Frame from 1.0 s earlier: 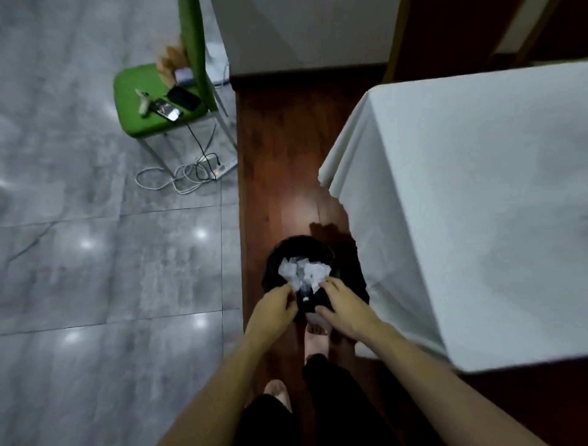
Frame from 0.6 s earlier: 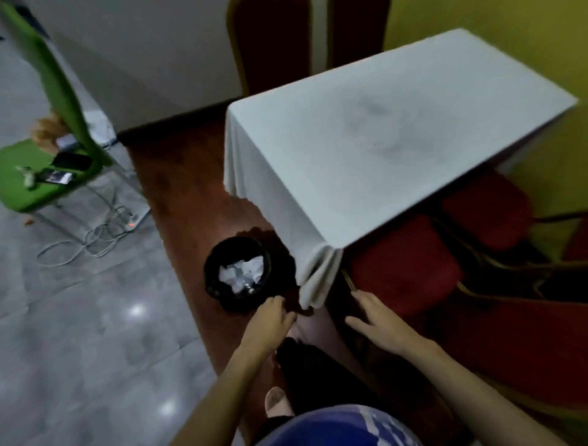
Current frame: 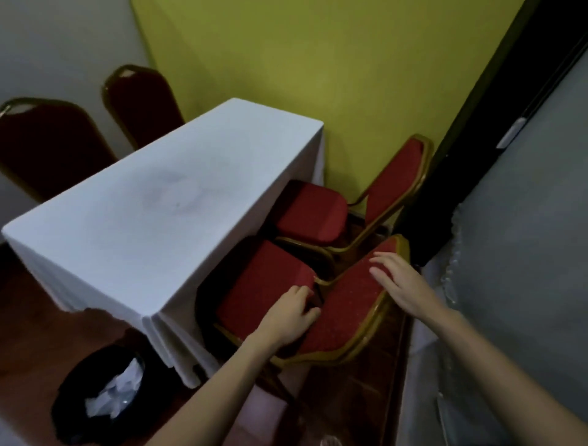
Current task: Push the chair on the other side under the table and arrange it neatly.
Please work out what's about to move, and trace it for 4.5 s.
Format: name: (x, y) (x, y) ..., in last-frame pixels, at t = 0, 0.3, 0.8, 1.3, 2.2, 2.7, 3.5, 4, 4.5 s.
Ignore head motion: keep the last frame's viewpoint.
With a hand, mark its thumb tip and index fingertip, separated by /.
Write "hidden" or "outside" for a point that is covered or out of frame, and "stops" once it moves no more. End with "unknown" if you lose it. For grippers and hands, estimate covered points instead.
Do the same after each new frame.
red padded chair with gold frame: (299, 308) (300, 303) (301, 306) (296, 292) (284, 272) (287, 247) stops
red padded chair with gold frame: (340, 211) (340, 211) (340, 211) (340, 211) (340, 211) (340, 211) (374, 168) (369, 160) (353, 153)
left hand: (320, 307)/(313, 295) (411, 308)/(384, 277) (387, 328)/(363, 291) (369, 296)/(349, 266) (340, 219)/(326, 215) (362, 176)/(357, 171) (445, 161)/(424, 146) (416, 167)/(402, 145) (381, 162)/(373, 143)
right hand: (371, 271)/(368, 262) (425, 275)/(400, 251) (395, 267)/(383, 262) (372, 241)/(363, 237) (345, 219)/(335, 191) (399, 168)/(399, 158) (430, 151)/(415, 140) (410, 145)/(405, 143) (381, 139)/(383, 137)

